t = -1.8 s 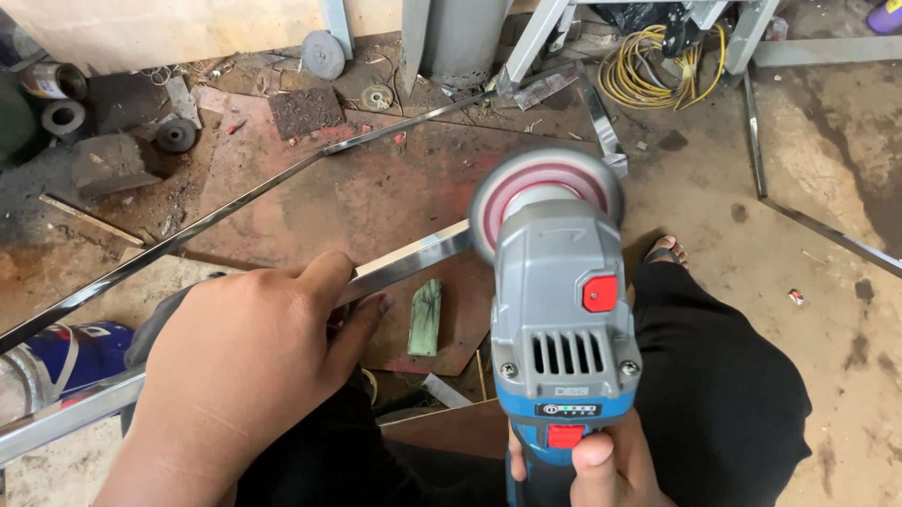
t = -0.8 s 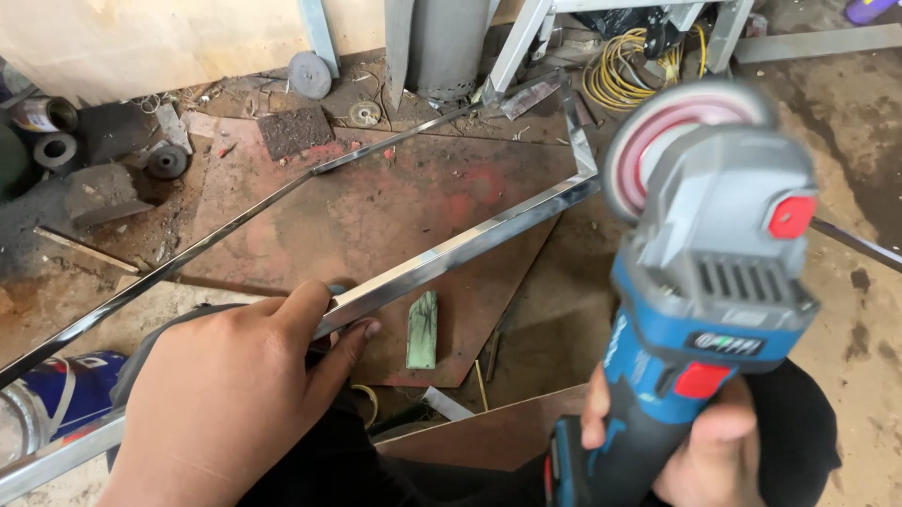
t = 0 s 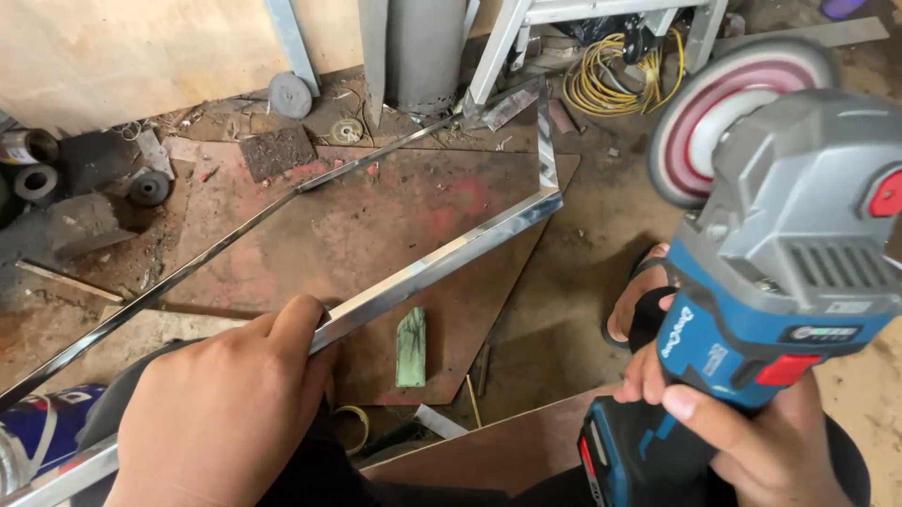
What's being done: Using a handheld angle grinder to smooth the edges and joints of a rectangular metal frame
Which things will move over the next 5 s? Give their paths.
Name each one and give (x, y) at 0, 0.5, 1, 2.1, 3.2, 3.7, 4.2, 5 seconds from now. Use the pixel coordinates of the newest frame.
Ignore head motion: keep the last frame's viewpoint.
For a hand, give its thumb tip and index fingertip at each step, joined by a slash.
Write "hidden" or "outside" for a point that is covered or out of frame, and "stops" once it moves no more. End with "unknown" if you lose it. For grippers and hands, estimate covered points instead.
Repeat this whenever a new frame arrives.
blue and grey angle grinder: (775, 268) (830, 207) (731, 226) (698, 239) (680, 230) (671, 248) (674, 248) (704, 244)
shiny metal tube frame: (399, 286) (421, 254) (416, 272) (400, 276) (399, 271) stops
left hand: (323, 356)/(294, 345) (363, 319)/(316, 319) (356, 337)/(327, 319) (340, 330)/(323, 309) (339, 330)/(306, 328) (336, 331)/(305, 322) (337, 333)/(299, 329) (340, 334)/(300, 330)
right hand: (672, 392)/(669, 377) (751, 328)/(745, 333) (686, 342)/(673, 313) (668, 353)/(657, 295) (663, 344)/(656, 298) (654, 357)/(657, 300) (658, 357)/(658, 304) (662, 343)/(642, 320)

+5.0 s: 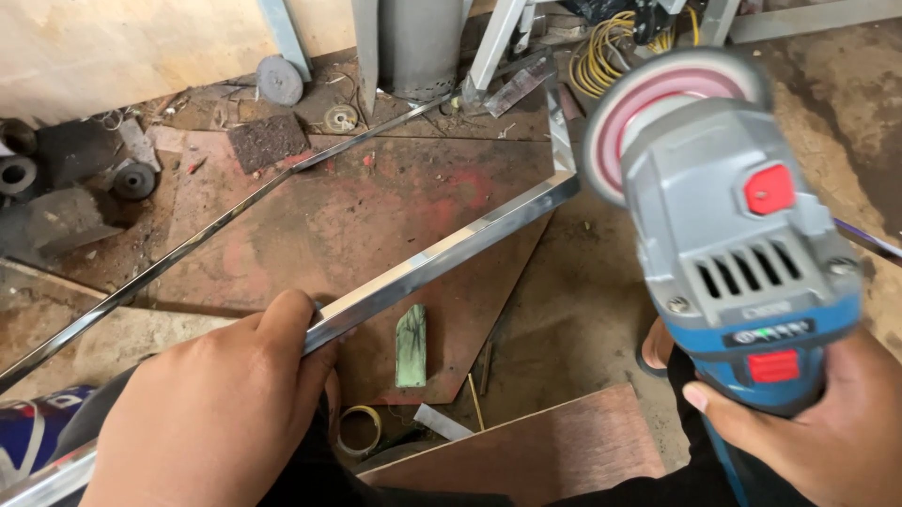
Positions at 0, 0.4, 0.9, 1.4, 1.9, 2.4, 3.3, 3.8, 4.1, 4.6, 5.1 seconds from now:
blue and grey angle grinder: (736, 268) (670, 286) (653, 291) (647, 291) (644, 290) (633, 299) (589, 326) (570, 336) (581, 319) (582, 326) (566, 363)
shiny metal tube frame: (395, 282) (393, 281) (396, 279) (398, 276) (411, 268) (417, 266) (406, 272) (402, 271) (407, 271) (404, 272) (395, 271)
left hand: (327, 356)/(282, 353) (321, 357)/(279, 353) (318, 358)/(282, 351) (346, 344)/(286, 346) (354, 336)/(299, 341) (350, 336)/(303, 339) (375, 330)/(307, 337) (380, 323)/(309, 335) (381, 325)/(309, 335) (386, 325)/(309, 334) (374, 321)/(303, 333)
right hand: (684, 378)/(662, 351) (668, 402)/(687, 312) (659, 405)/(670, 311) (654, 399)/(661, 318) (651, 404)/(653, 325) (644, 407)/(648, 324) (616, 431)/(616, 321) (602, 437)/(606, 337) (605, 430)/(602, 325) (605, 435)/(599, 326) (606, 459)/(605, 364)

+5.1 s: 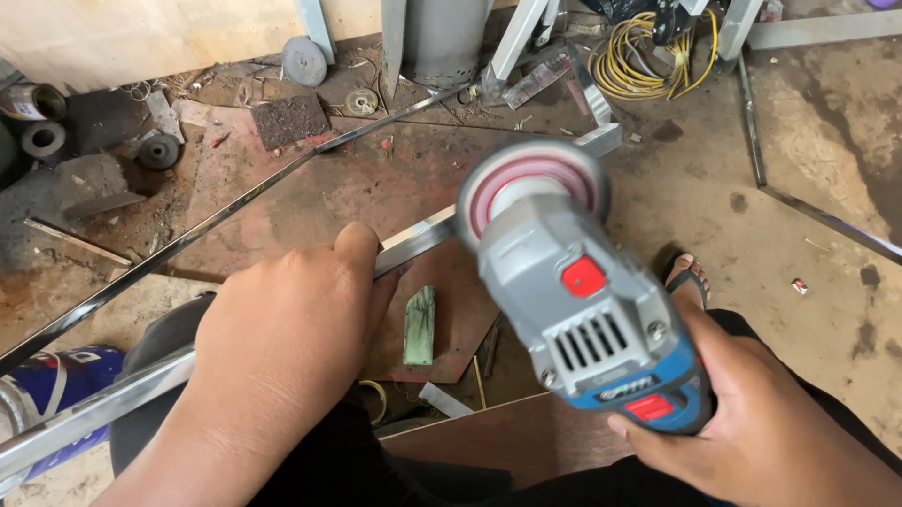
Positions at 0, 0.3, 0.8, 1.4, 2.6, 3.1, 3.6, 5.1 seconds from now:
blue and grey angle grinder: (584, 331) (554, 353) (612, 307) (610, 303) (573, 311) (566, 329) (621, 279) (602, 292)
shiny metal tube frame: (427, 234) (415, 241) (431, 230) (428, 231) (419, 241) (412, 245) (426, 235) (429, 232)
left hand: (405, 279)/(339, 285) (397, 278)/(338, 284) (409, 274)/(336, 286) (406, 277)/(336, 287) (371, 282)/(338, 290) (380, 281)/(337, 289) (373, 277)/(332, 288) (383, 277)/(331, 286)
right hand: (618, 421)/(622, 333) (616, 438)/(597, 332) (629, 410)/(630, 309) (623, 406)/(620, 320) (596, 404)/(599, 316) (601, 412)/(604, 328) (622, 387)/(634, 310) (611, 392)/(627, 303)

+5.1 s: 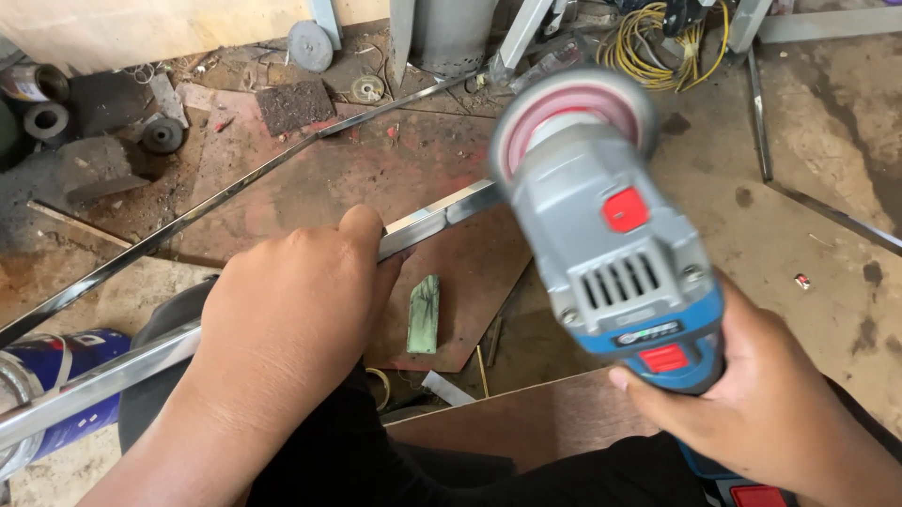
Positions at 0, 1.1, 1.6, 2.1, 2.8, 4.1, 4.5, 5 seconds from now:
blue and grey angle grinder: (613, 277) (639, 260) (735, 211) (732, 211) (741, 205) (721, 218) (713, 223) (680, 245)
right hand: (620, 376)/(637, 288) (639, 361)/(654, 284) (682, 326)/(712, 274) (677, 323)/(699, 289) (686, 318)/(711, 273) (678, 332)/(709, 265) (674, 333)/(702, 274) (660, 351)/(690, 267)

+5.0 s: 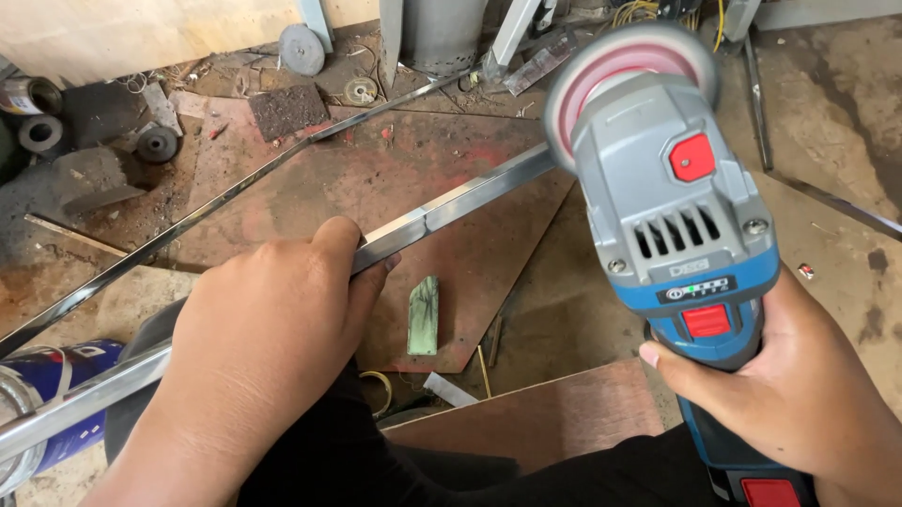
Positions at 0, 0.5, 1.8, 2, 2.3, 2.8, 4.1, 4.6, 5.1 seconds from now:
blue and grey angle grinder: (674, 242) (690, 230) (696, 226) (691, 230) (673, 242) (677, 240) (658, 255) (684, 244) (651, 258)
right hand: (656, 351)/(684, 264) (664, 344)/(686, 279) (665, 339)/(685, 297) (666, 349)/(684, 301) (657, 353)/(669, 294) (660, 351)/(677, 276) (651, 361)/(665, 284) (667, 354)/(686, 292) (646, 362)/(659, 291)

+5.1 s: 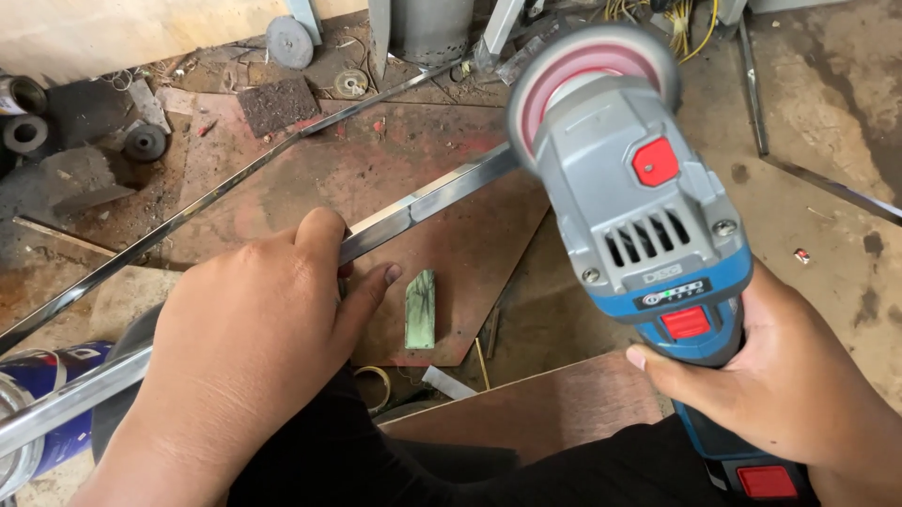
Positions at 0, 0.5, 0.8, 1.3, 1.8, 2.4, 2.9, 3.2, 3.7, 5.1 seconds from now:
blue and grey angle grinder: (644, 248) (633, 252) (664, 233) (631, 252) (607, 262) (624, 249) (650, 233) (605, 267) (646, 246) (654, 238)
left hand: (378, 277)/(309, 280) (376, 278)/(308, 279) (377, 278)/(308, 281) (378, 274)/(309, 278) (376, 279)/(307, 280) (377, 278)/(308, 279) (377, 280)/(307, 280) (377, 279)/(308, 280) (377, 280)/(307, 278) (343, 274)/(293, 278)
right hand: (641, 353)/(653, 281) (635, 356)/(645, 287) (648, 347)/(664, 274) (630, 352)/(637, 271) (617, 357)/(622, 285) (624, 352)/(627, 280) (635, 348)/(649, 281) (620, 367)/(627, 303) (635, 355)/(641, 283) (639, 348)/(657, 276)

